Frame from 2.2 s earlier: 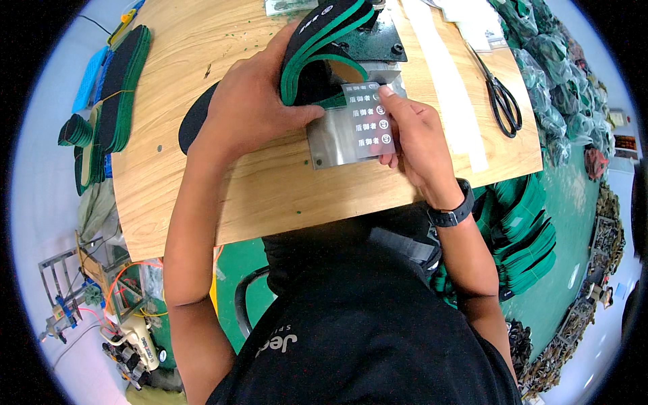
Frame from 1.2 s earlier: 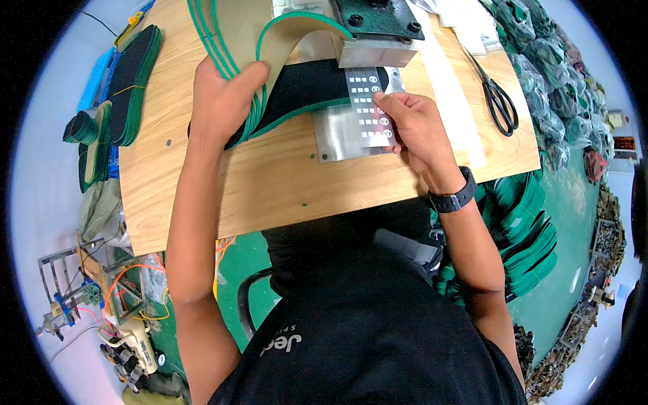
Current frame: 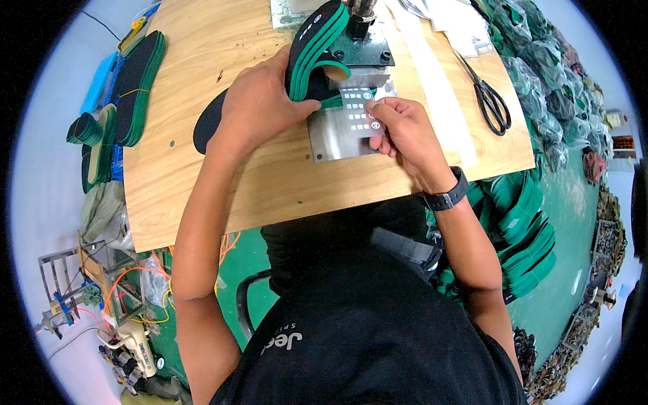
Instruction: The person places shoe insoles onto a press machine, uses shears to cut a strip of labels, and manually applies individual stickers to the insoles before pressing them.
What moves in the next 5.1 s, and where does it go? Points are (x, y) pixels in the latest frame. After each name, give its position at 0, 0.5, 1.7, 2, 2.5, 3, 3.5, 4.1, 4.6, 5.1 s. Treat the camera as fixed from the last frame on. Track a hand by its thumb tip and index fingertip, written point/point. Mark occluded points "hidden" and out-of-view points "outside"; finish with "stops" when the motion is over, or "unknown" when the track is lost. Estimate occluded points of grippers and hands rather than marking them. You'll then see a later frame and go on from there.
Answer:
stack of black and green insoles: (302, 79) (295, 86) (304, 84) (303, 81) (269, 97) (272, 98) (307, 85) (298, 81) (303, 84) (268, 100)
short clear label strip: (360, 111) (399, 108) (354, 107) (383, 122) (353, 96) (352, 105) (354, 102) (351, 96) (351, 98) (353, 91)
left hand: (310, 103)/(294, 67) (288, 83)/(280, 74) (310, 109)/(304, 57) (306, 102)/(297, 61) (256, 76)/(255, 73) (261, 82)/(256, 75) (308, 108)/(291, 48) (303, 100)/(285, 54) (305, 106)/(292, 53) (264, 78)/(258, 59)
right hand: (369, 104)/(368, 121) (409, 94)/(398, 107) (365, 100)/(365, 120) (399, 105)/(391, 120) (364, 101)/(368, 122) (365, 104)/(370, 126) (369, 105)/(366, 124) (366, 107)/(365, 127) (370, 104)/(366, 123) (366, 99)/(367, 118)

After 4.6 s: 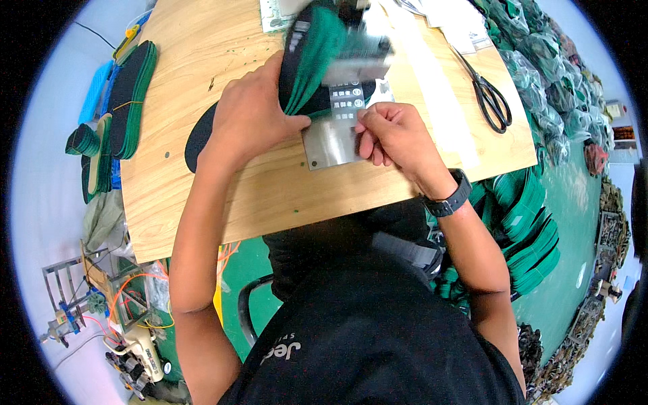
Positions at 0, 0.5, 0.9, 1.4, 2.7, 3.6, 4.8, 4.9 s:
stack of black and green insoles: (298, 89) (262, 107) (263, 106) (287, 89) (266, 107) (269, 101) (288, 90) (286, 87)
short clear label strip: (348, 102) (350, 95) (348, 95) (348, 103) (350, 92) (347, 92) (384, 105) (380, 105)
left hand: (301, 112)/(286, 57) (256, 85)/(250, 65) (253, 88)/(247, 75) (294, 109)/(277, 59) (254, 93)/(242, 73) (258, 95)/(246, 73) (284, 112)/(270, 64) (282, 111)/(268, 65)
right hand: (368, 108)/(364, 128) (364, 103)/(365, 123) (363, 103)/(366, 123) (363, 102)/(364, 124) (367, 101)/(367, 119) (363, 99)/(363, 116) (396, 91)/(386, 99) (392, 90)/(384, 99)

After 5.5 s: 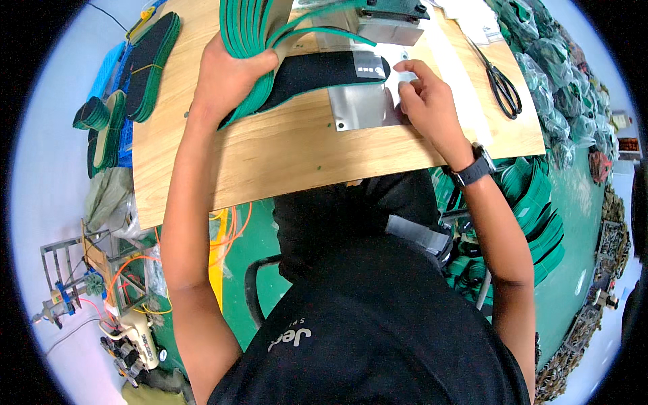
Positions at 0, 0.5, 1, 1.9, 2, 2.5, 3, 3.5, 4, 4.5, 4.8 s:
stack of black and green insoles: (275, 76) (269, 77) (269, 73) (270, 72) (277, 69) (250, 112) (261, 151) (552, 102) (530, 95) (523, 100) (523, 100)
stack of black and green insoles: (152, 66) (152, 66) (152, 66) (152, 66) (152, 66) (152, 66) (152, 66) (152, 69) (142, 82) (230, 111) (296, 177)
yellow rubber band: (147, 68) (147, 68) (147, 68) (147, 68) (147, 68) (147, 68) (147, 68) (150, 74) (147, 86) (269, 191) (318, 226)
left hand: (269, 54)/(257, 42) (263, 54)/(253, 47) (266, 45)/(255, 40) (269, 52)/(257, 41) (278, 62)/(261, 42) (246, 141)/(216, 98) (179, 165)/(171, 124) (138, 56)/(133, 71) (148, 63)/(139, 73) (175, 144)/(211, 102) (263, 186)/(280, 158)
right hand: (400, 86)/(394, 73) (390, 91)/(375, 69) (400, 98)/(395, 69) (415, 135)/(411, 111) (418, 135)/(413, 112) (304, 156)/(289, 109) (278, 188)/(255, 141) (548, 103)/(564, 112) (540, 77)/(529, 86) (327, 200)/(310, 180) (362, 237)/(363, 212)

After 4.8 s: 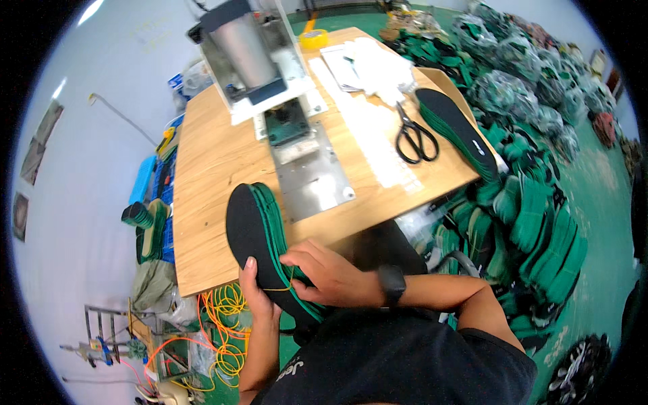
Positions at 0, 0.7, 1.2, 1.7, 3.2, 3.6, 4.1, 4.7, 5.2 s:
stack of black and green insoles: (265, 253) (192, 230) (281, 223) (287, 223) (287, 223) (284, 220) (284, 212) (282, 205) (274, 181)
yellow rubber band: (283, 283) hidden hidden (344, 175) (357, 176) (361, 175) (353, 173) (366, 164) (389, 162)
left hand: (244, 259)/(257, 244) (174, 254)/(182, 227) (227, 259)/(189, 195) (261, 243)/(239, 215) (257, 246)/(230, 218) (242, 233)/(225, 215) (217, 206)/(234, 199) (248, 239)/(217, 191) (246, 209)/(216, 165)
right hand: (297, 282)/(287, 264) (356, 315)/(342, 317) (308, 234)/(290, 205) (332, 220)/(316, 183) (339, 218)/(331, 168) (333, 204)/(337, 176) (332, 190)/(336, 166) (337, 201)/(333, 171) (323, 172)/(327, 150)

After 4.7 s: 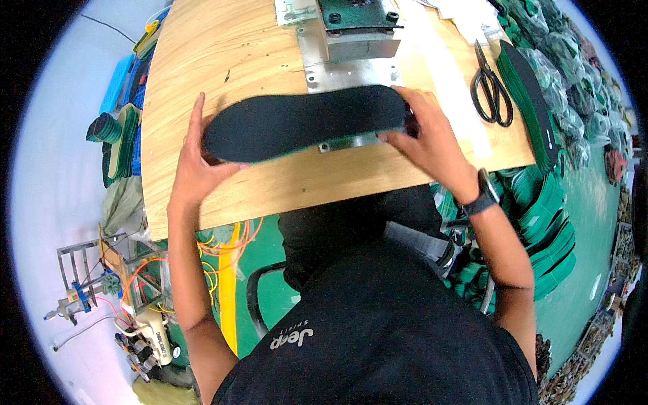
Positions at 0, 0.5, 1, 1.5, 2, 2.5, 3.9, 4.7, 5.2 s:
stack of black and green insoles: (306, 124) (295, 85) stops
long clear label strip: (454, 89) (454, 89) (454, 89) (454, 89) (454, 158) (463, 212) (413, 207) (424, 217) (417, 228)
black-handled shears: (488, 87) (488, 87) (488, 87) (488, 87) (488, 87) (488, 87) (467, 213) (463, 222) (462, 225)
yellow rubber band: (429, 96) (458, 106) (482, 116) (502, 125) (511, 210) (490, 252) (475, 201) (465, 209) (468, 218)
left hand: (246, 167)/(204, 94) (247, 121)/(207, 55) (240, 122)/(203, 62) (249, 136)/(259, 120) (462, 185)/(461, 183) (440, 202)/(470, 174) (384, 154)/(391, 159) (421, 179)/(421, 184) (424, 192)/(418, 202)
right hand: (389, 135)/(394, 93) (374, 89)/(385, 61) (372, 95)/(386, 65) (479, 132)/(484, 127) (481, 226)/(487, 208) (475, 271)/(478, 265) (469, 267)/(455, 190) (478, 283)/(446, 205) (470, 284)/(448, 213)

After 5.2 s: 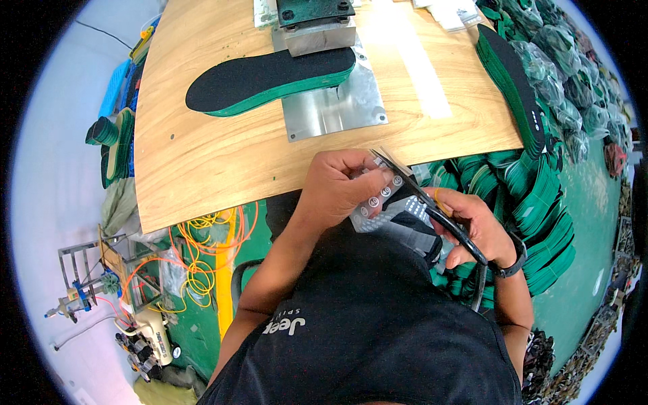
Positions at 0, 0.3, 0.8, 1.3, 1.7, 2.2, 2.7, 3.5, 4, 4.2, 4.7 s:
long clear label strip: (383, 211) (384, 204) (408, 200) (345, 174) (346, 131) (358, 130) (359, 132) (358, 135) (358, 148) (354, 130) (358, 130)
black-handled shears: (435, 209) (462, 182) (468, 74) (472, 82) stops
yellow rubber band: (438, 199) (423, 185) (394, 161) (363, 136) hidden hidden hidden hidden hidden hidden hidden
left hand: (388, 174)/(384, 184) (379, 160)/(379, 164) (405, 186)/(413, 182) (296, 136)/(315, 115) (282, 92)/(272, 46) (280, 92)/(271, 52) (280, 94)/(270, 56) (282, 89)/(273, 54) (239, 79)/(236, 82) (240, 77)/(238, 79) (246, 75)/(243, 77)
right hand: (442, 270)/(418, 196) (452, 221)/(449, 171) (469, 103)/(477, 81) (342, 153)/(343, 152) (335, 85)/(335, 97) (343, 77)/(341, 90) (339, 75)/(340, 87) (344, 72)/(347, 92) (355, 128)/(351, 143) (344, 80)/(341, 96) (344, 82)/(343, 96)

